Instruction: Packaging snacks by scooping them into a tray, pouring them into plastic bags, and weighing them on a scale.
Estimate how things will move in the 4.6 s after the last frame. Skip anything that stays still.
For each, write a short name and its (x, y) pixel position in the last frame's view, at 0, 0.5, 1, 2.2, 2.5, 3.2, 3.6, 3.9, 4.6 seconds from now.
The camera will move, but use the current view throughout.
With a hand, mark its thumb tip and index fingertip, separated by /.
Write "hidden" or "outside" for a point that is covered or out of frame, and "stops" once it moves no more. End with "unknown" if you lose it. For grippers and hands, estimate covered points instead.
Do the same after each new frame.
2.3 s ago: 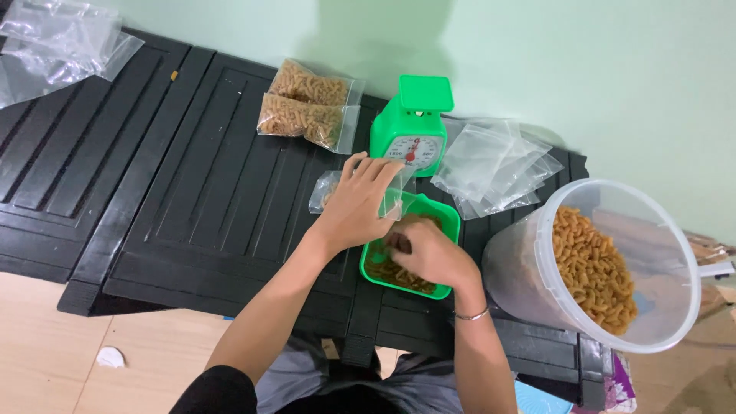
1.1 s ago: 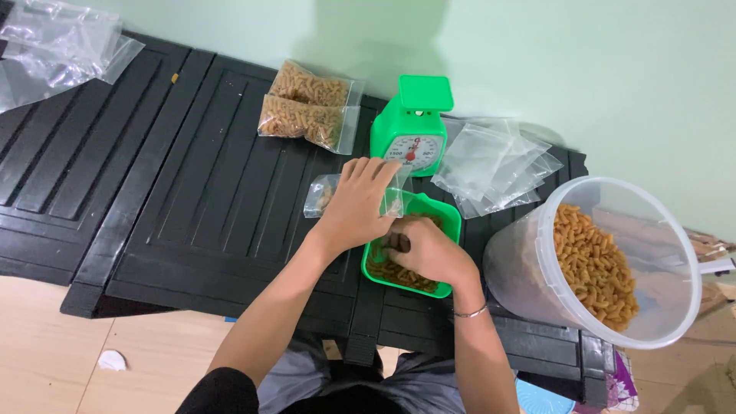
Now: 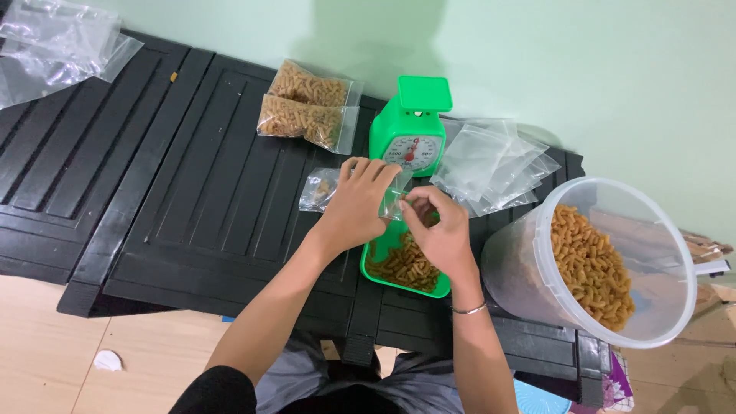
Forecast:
small clear zip bag with a few snacks: (350, 192) (343, 196) (344, 196) (362, 184) (349, 202) stops
left hand: (369, 213)/(399, 173) (378, 209)/(387, 169) (383, 207)/(392, 171) (395, 187)/(392, 152) (388, 226)/(401, 187) (386, 217)/(398, 180) (383, 217)/(398, 180) (380, 214)/(395, 181) (388, 205)/(398, 174)
right hand: (405, 203)/(405, 199) (405, 232)/(402, 229) (394, 249)/(387, 242) (395, 236)/(387, 224) (386, 255)/(393, 257) (390, 254)/(394, 260) (422, 198)/(418, 197) (427, 192)/(421, 190) (398, 248)/(393, 239)

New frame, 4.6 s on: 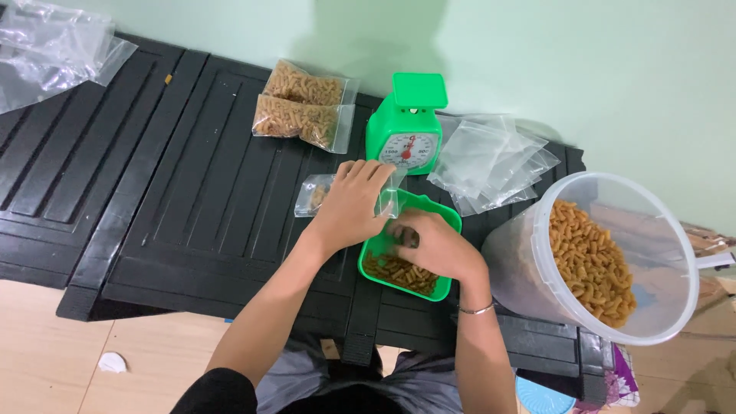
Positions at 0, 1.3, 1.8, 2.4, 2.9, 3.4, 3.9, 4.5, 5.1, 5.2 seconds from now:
small clear zip bag with a few snacks: (346, 197) (344, 197) (333, 172) (349, 196) (347, 198) (355, 195) (351, 199) (350, 199) (355, 173) (363, 178)
left hand: (384, 204)/(394, 172) (377, 210)/(390, 175) (342, 144)/(329, 116) (384, 210)/(397, 175) (379, 212)/(398, 175) (398, 202)/(400, 166) (377, 217)/(398, 178) (371, 218)/(397, 180) (383, 177)/(372, 139) (388, 187)/(382, 150)
right hand: (395, 247)/(391, 238) (414, 198)/(408, 195) (378, 249)/(379, 235) (401, 230)/(400, 223) (423, 195)/(413, 189) (392, 245)/(384, 232) (405, 218)/(405, 214) (405, 199)/(402, 195) (416, 208)/(406, 204) (404, 218)/(394, 211)

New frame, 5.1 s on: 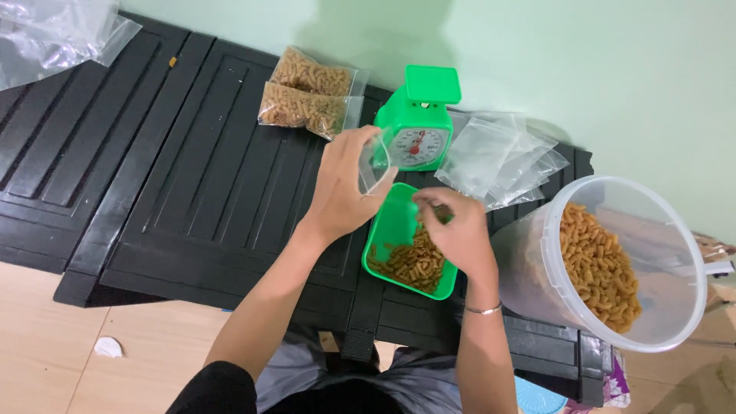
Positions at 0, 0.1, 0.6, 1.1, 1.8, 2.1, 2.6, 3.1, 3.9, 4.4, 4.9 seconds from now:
small clear zip bag with a few snacks: (363, 169) (371, 174) (358, 191) (355, 189) (358, 189) (357, 190) (363, 186) (358, 188) stops
left hand: (392, 173)/(382, 134) (396, 184)/(392, 146) (391, 212)/(406, 174) (377, 210)/(402, 173) (379, 208)/(406, 171) (375, 211)/(404, 173) (390, 198)/(402, 163) (380, 208)/(405, 171) (374, 209)/(405, 172) (384, 200)/(402, 161) (387, 202)/(407, 169)
right hand: (423, 207)/(414, 202) (411, 216)/(401, 209) (384, 252)/(384, 248) (415, 203)/(416, 197) (399, 254)/(391, 249) (420, 209)/(425, 187) (418, 220)/(410, 211) (405, 237)/(400, 230) (420, 202)/(416, 182) (432, 193)/(430, 183) (410, 241)/(408, 223)

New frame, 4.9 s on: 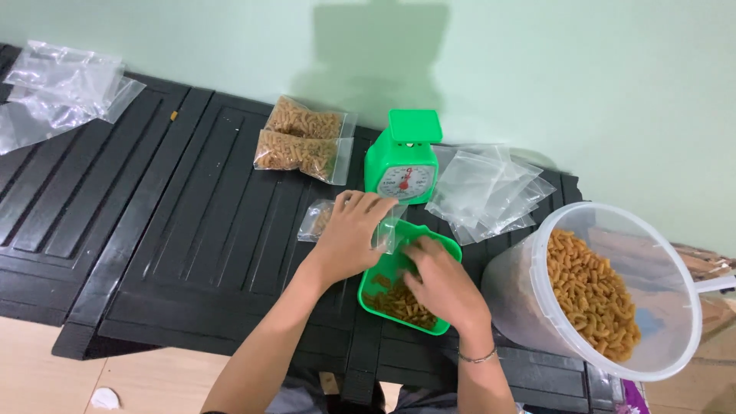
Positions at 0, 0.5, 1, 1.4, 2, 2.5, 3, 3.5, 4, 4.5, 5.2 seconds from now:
small clear zip bag with a few snacks: (348, 224) (349, 226) (348, 226) (349, 226) (363, 214) (360, 210) (363, 213) (367, 215) (365, 215) (363, 215) (370, 218)
handful of brown spiral snacks: hidden hidden hidden hidden hidden hidden hidden (583, 267) (615, 215) (400, 251) hidden
left hand: (380, 237)/(398, 205) (370, 242)/(396, 206) (365, 245)/(395, 210) (367, 249)/(397, 210) (388, 222)/(383, 187) (382, 218)/(378, 181) (378, 219)/(380, 185) (382, 223)/(384, 190) (384, 227)/(382, 188) (382, 220)/(383, 186) (391, 225)/(389, 189)
right hand: (404, 275)/(402, 257) (396, 279)/(386, 271) (406, 238)/(411, 233) (412, 234)/(403, 230) (442, 270)/(434, 260) (547, 280)/(554, 241) (522, 281)/(533, 256) (574, 264)/(577, 265) (606, 220)/(587, 244) (391, 251)/(391, 252) (389, 247)/(400, 256)

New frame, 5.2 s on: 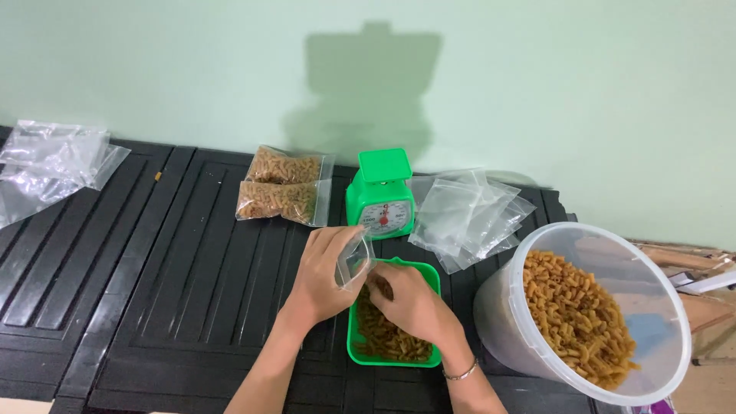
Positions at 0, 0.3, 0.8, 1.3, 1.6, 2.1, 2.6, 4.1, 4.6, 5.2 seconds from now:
small clear zip bag with a few snacks: (347, 259) (334, 257) (327, 256) (327, 263) (323, 263) (325, 263) (326, 264) (334, 267) stops
left hand: (370, 264)/(363, 229) (370, 261)/(362, 230) (358, 251)/(354, 225) (360, 264)/(362, 234) (358, 270)/(365, 237) (356, 274)/(367, 239) (348, 282)/(369, 241) (358, 280)/(374, 239) (363, 267)/(365, 236) (364, 272)/(374, 235)
right hand: (371, 285)/(383, 293) (362, 300)/(380, 299) (359, 290)/(382, 300) (382, 289)/(371, 273) (378, 291)/(370, 279) (385, 270)/(382, 262) (379, 262)/(374, 254) (383, 259)/(375, 252) (370, 299)/(374, 297) (392, 257)/(389, 252)

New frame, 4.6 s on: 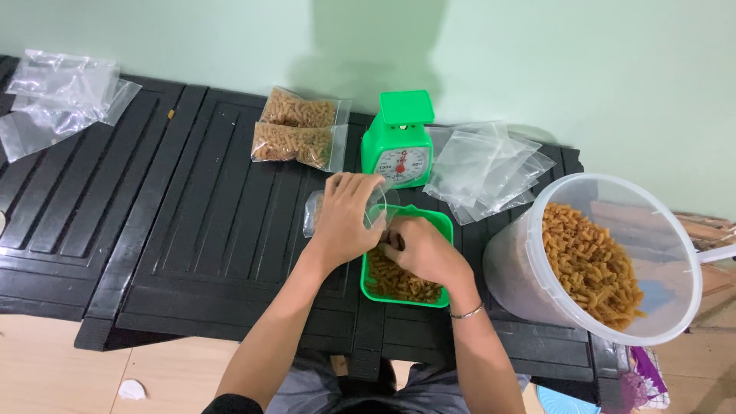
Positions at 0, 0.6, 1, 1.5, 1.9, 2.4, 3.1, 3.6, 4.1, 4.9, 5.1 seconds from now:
small clear zip bag with a few snacks: (348, 212) (349, 210) (344, 211) (342, 212) (343, 212) (335, 186) (342, 209) (342, 209) (342, 208) (333, 187) (338, 210)
left hand: (379, 213)/(383, 182) (380, 218)/(392, 181) (375, 212)/(383, 174) (374, 222)/(388, 184) (362, 228)/(388, 185) (357, 184)/(340, 152) (376, 219)/(388, 184) (376, 219)/(388, 186) (364, 223)/(387, 185) (358, 188)/(348, 151) (378, 220)/(386, 185)
right hand: (384, 245)/(387, 244) (409, 203)/(407, 198) (405, 212)/(397, 211) (405, 221)/(398, 218) (397, 210)/(386, 204) (400, 217)/(393, 209) (394, 247)/(390, 238) (390, 245)/(391, 243) (398, 205)/(397, 201) (393, 225)/(386, 218) (387, 250)/(382, 241)

